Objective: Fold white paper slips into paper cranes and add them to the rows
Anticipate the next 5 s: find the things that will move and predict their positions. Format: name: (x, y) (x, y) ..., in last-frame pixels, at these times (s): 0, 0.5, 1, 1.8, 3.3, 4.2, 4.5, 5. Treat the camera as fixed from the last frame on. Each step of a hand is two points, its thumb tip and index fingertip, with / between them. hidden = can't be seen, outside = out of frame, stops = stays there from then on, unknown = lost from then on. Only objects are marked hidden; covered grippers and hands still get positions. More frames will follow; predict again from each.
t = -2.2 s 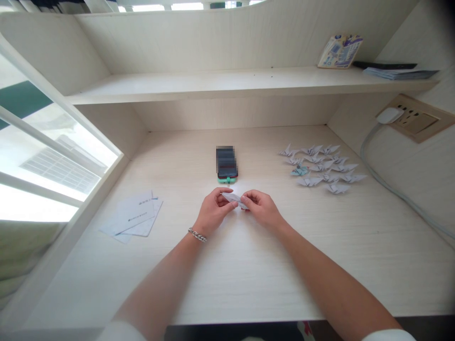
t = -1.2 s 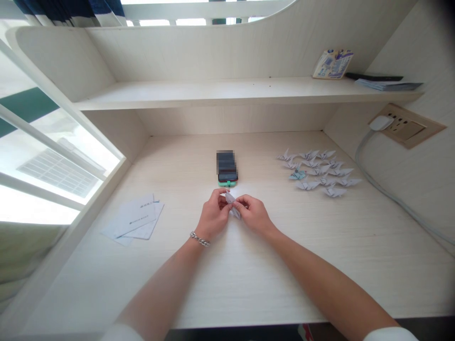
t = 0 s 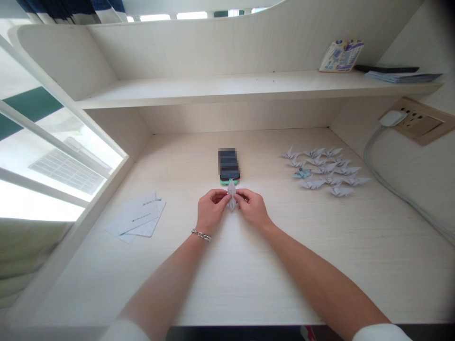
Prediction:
left hand: (231, 197)/(228, 194) (230, 196)/(229, 194) (231, 197)/(230, 196) (231, 197)/(230, 196) (233, 199)/(234, 195) stops
right hand: (237, 195)/(231, 194) (237, 195)/(232, 193) (237, 194)/(236, 194) (237, 195)/(235, 194) (237, 195)/(235, 193) (241, 192)/(240, 191) stops

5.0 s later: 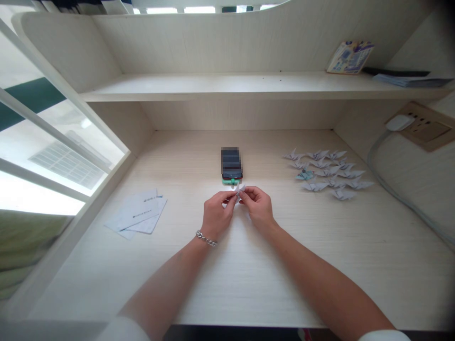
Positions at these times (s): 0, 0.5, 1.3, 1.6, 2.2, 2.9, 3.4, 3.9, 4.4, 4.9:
partly folded white paper crane: (238, 192) (237, 195) (235, 199) (235, 200) (235, 200) (237, 203) (238, 204) (240, 204) (239, 204) (234, 203)
left hand: (237, 199)/(240, 195) (236, 197)/(237, 195) (236, 197)/(236, 195) (235, 196)/(235, 195) (236, 196)/(236, 198) (240, 200)/(239, 203) (240, 202)/(239, 205) (242, 203)/(240, 206) (241, 203)/(239, 206) (238, 199)/(236, 199)
right hand: (241, 193)/(241, 191) (240, 194)/(239, 192) (239, 195)/(240, 188) (237, 197)/(239, 191) (239, 195)/(238, 193) (241, 194)/(241, 196) (241, 196)/(246, 190) (244, 191)/(250, 189) (252, 185)/(251, 182) (238, 198)/(239, 191)

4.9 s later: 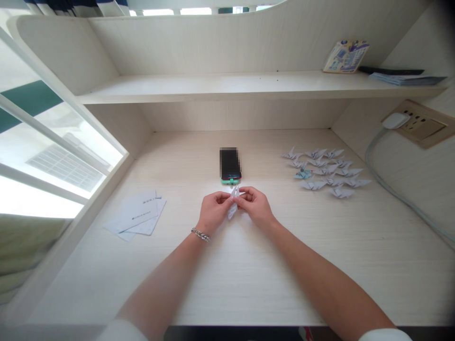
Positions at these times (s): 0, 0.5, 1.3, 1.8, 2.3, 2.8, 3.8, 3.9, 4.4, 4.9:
right hand: (237, 198)/(238, 191) (238, 197)/(241, 189) (237, 197)/(237, 200) (243, 172)/(238, 170) (242, 160)/(238, 161) (240, 199)/(238, 199) (242, 199)/(243, 196) (242, 199)/(243, 196) (242, 201)/(243, 198) (241, 202)/(241, 200)

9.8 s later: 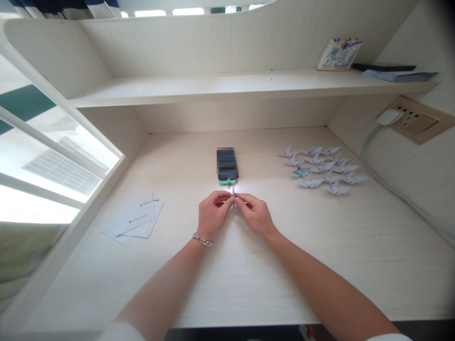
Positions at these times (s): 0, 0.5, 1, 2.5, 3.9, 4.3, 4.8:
partly folded white paper crane: (233, 196) (236, 199) (237, 205) (236, 208) (236, 202) stops
left hand: (234, 199)/(231, 196) (234, 201)/(233, 197) (236, 205)/(236, 203) (236, 205)/(236, 204) (237, 204)/(237, 202) stops
right hand: (238, 200)/(233, 196) (240, 199)/(237, 200) (240, 205)/(239, 202) (239, 207)/(240, 203) (241, 199)/(244, 197) (239, 202)/(236, 202) (241, 198)/(240, 200)

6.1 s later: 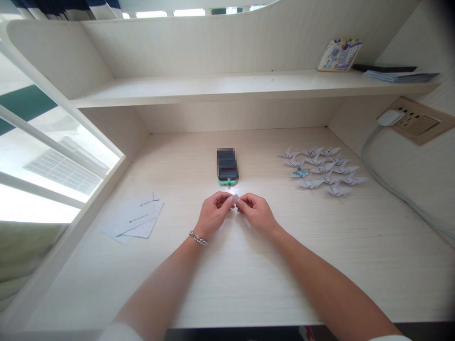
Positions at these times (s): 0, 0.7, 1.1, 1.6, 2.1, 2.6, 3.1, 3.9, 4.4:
right hand: (238, 201)/(238, 208) (239, 201)/(238, 203) (241, 201)/(238, 203) (239, 204)/(236, 196) (238, 203)/(236, 197) (239, 201)/(237, 198) (239, 200)/(237, 199) (240, 199)/(238, 198) (241, 199)/(239, 195)

